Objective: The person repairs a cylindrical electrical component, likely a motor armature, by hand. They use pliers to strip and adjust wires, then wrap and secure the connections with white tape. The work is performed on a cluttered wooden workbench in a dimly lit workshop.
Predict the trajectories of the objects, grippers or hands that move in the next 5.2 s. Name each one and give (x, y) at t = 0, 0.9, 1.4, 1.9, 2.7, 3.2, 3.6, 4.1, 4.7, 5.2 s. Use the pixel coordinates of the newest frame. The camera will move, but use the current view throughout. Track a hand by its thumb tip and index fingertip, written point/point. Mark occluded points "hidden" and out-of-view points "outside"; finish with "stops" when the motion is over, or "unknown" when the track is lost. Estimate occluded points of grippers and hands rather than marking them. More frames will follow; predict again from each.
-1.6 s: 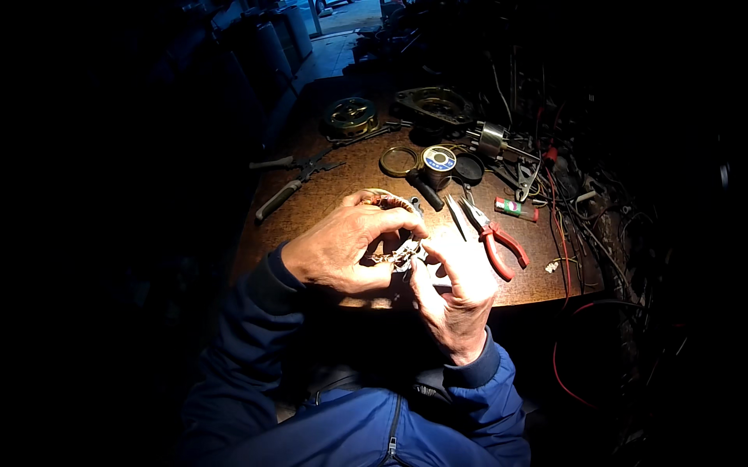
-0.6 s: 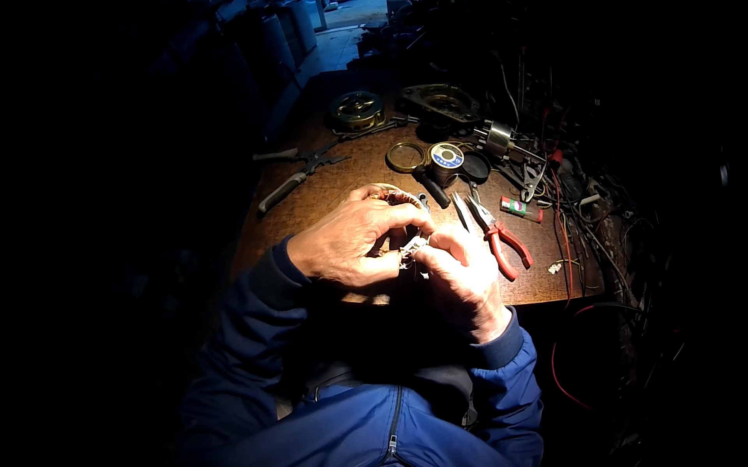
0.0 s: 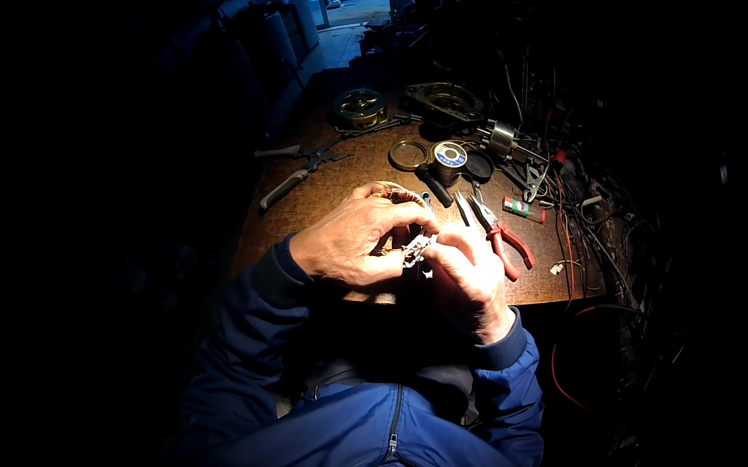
left hand: (402, 258)/(430, 231) (398, 257)/(429, 231) (398, 255)/(428, 233) (400, 257)/(426, 228) (399, 255)/(429, 234) (406, 261)/(428, 229) (400, 258)/(428, 230) (407, 259)/(428, 233) (394, 265)/(393, 242) (394, 267)/(398, 253)
right hand: (437, 261)/(429, 246) (426, 262)/(427, 259) (435, 262)/(441, 264) (436, 273)/(427, 249) (429, 268)/(431, 266) (434, 271)/(433, 251) (434, 267)/(428, 258) (423, 271)/(414, 264) (416, 277)/(411, 262) (427, 270)/(422, 259)

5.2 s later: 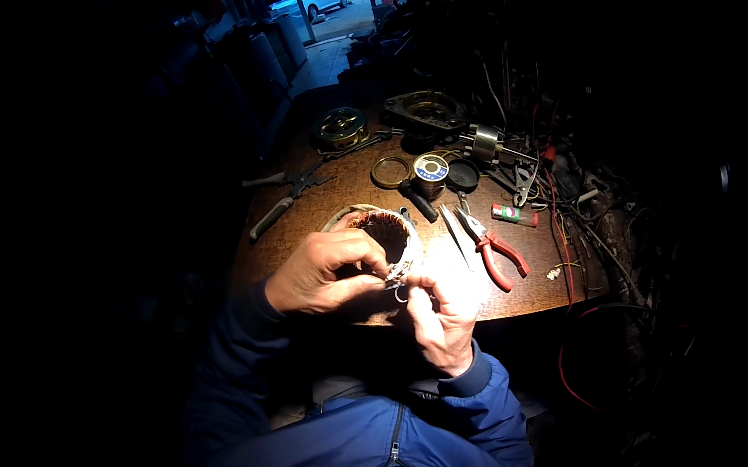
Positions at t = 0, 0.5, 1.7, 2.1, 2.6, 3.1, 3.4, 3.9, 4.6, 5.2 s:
motor stator with copper windings: (374, 256) (387, 254) (392, 257) (393, 260) (390, 260) (390, 258) (394, 257) (392, 255) (395, 264) (388, 264)
left hand: (382, 288)/(383, 275) (406, 287)/(409, 252) (398, 266)/(423, 240) (396, 297)/(429, 238) (400, 300)/(431, 254) (391, 301)/(421, 252) (386, 304)/(420, 253) (385, 300)/(417, 253) (413, 258)/(427, 242) (397, 248)/(420, 252)
right hand: (416, 289)/(410, 279) (444, 272)/(435, 268) (441, 271)/(434, 262) (437, 276)/(430, 269) (432, 278)/(424, 272) (436, 264)/(427, 257) (468, 249)/(461, 235) (430, 274)/(434, 264) (419, 250)/(422, 232) (412, 275)/(419, 266)

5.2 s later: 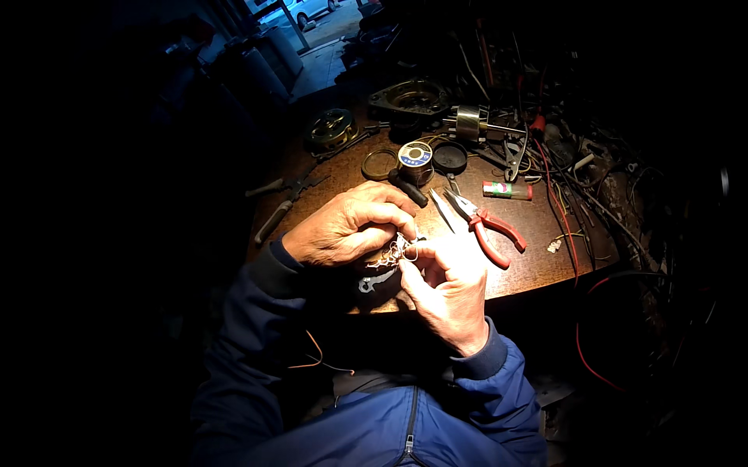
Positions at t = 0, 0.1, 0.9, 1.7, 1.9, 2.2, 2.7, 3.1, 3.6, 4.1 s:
left hand: (385, 236)/(409, 238) (372, 237)/(408, 237) (381, 241)/(411, 235) (388, 244)/(412, 235) (387, 245)/(412, 236) (385, 244)/(413, 236) (386, 245)/(413, 237) (389, 247)/(412, 237) (397, 248)/(412, 236) (388, 247)/(412, 235)
right hand: (404, 261)/(409, 251) (403, 260)/(408, 250) (426, 265)/(430, 262) (422, 260)/(421, 247) (435, 255)/(437, 250) (437, 251)/(433, 242) (445, 243)/(444, 248) (453, 252)/(453, 252) (420, 264)/(418, 239) (421, 248)/(422, 240)

